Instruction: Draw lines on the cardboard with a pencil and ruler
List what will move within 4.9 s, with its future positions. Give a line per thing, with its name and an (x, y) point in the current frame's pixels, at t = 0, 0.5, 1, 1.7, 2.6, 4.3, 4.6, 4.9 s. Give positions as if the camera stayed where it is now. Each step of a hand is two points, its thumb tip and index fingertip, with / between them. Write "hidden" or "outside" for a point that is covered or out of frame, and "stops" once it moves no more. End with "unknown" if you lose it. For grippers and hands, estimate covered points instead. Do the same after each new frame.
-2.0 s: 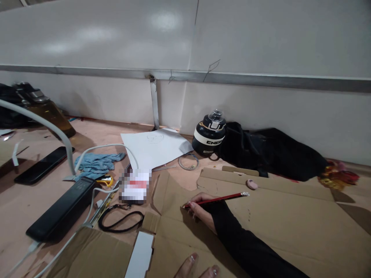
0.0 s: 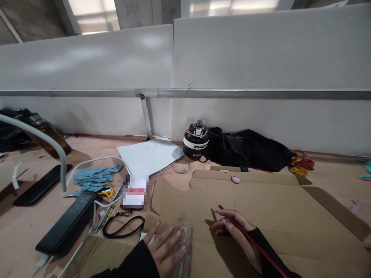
red pencil: (253, 242) (246, 219) (222, 216) (214, 217) (218, 214) hidden (214, 248) (208, 256)
clear plastic ruler: (183, 255) (170, 243) (170, 243) (167, 243) (174, 244) stops
left hand: (178, 260)/(185, 244) (169, 237)/(175, 224) (169, 237)/(183, 238) (166, 236)/(179, 232) (168, 238)/(178, 227) (170, 237)/(178, 228) (172, 238)/(178, 227) (172, 240)/(178, 228)
right hand: (222, 218)/(217, 214) (213, 212)/(210, 219) (195, 210)/(192, 215) (192, 209)/(187, 212) (194, 207)/(191, 212) unknown

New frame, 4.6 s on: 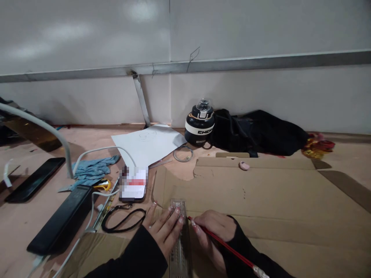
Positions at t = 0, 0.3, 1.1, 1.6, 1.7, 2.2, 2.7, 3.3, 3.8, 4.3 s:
red pencil: (226, 246) (219, 253) (231, 207) (229, 208) (232, 210) (229, 210) (228, 209) (228, 201) (226, 206) (225, 208)
clear plastic ruler: (179, 239) (179, 239) (169, 234) (171, 235) (171, 235) (176, 232) (178, 228) (178, 233) stops
left hand: (177, 232)/(184, 220) (177, 233)/(183, 220) (166, 221)/(176, 213) (168, 221)/(178, 213) (168, 222)/(178, 214) (174, 230)/(182, 218) (177, 231)/(182, 217) (177, 232)/(183, 218) stops
right hand: (194, 224)/(190, 228) (192, 229)/(190, 234) (202, 199)/(199, 207) (203, 202)/(198, 208) (203, 201)/(197, 206) (200, 201)/(195, 205) (198, 201)/(194, 204) (198, 198)/(198, 203) (199, 199)/(194, 203) (198, 200)/(194, 204)

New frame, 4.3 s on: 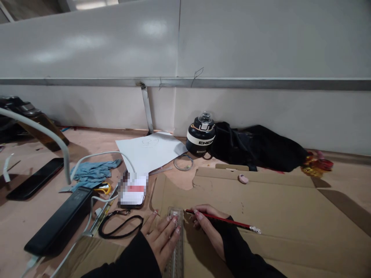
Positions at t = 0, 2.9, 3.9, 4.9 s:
red pencil: (222, 220) (228, 228) (224, 213) (222, 217)
clear plastic ruler: (176, 244) (173, 244) (166, 246) (168, 243)
left hand: (172, 242)/(181, 230) (170, 243)/(177, 229) (165, 235)/(174, 225) (166, 238)/(175, 227)
right hand: (196, 210)/(191, 215) (197, 217)/(195, 231) (202, 205)/(196, 210) (198, 207)/(192, 210)

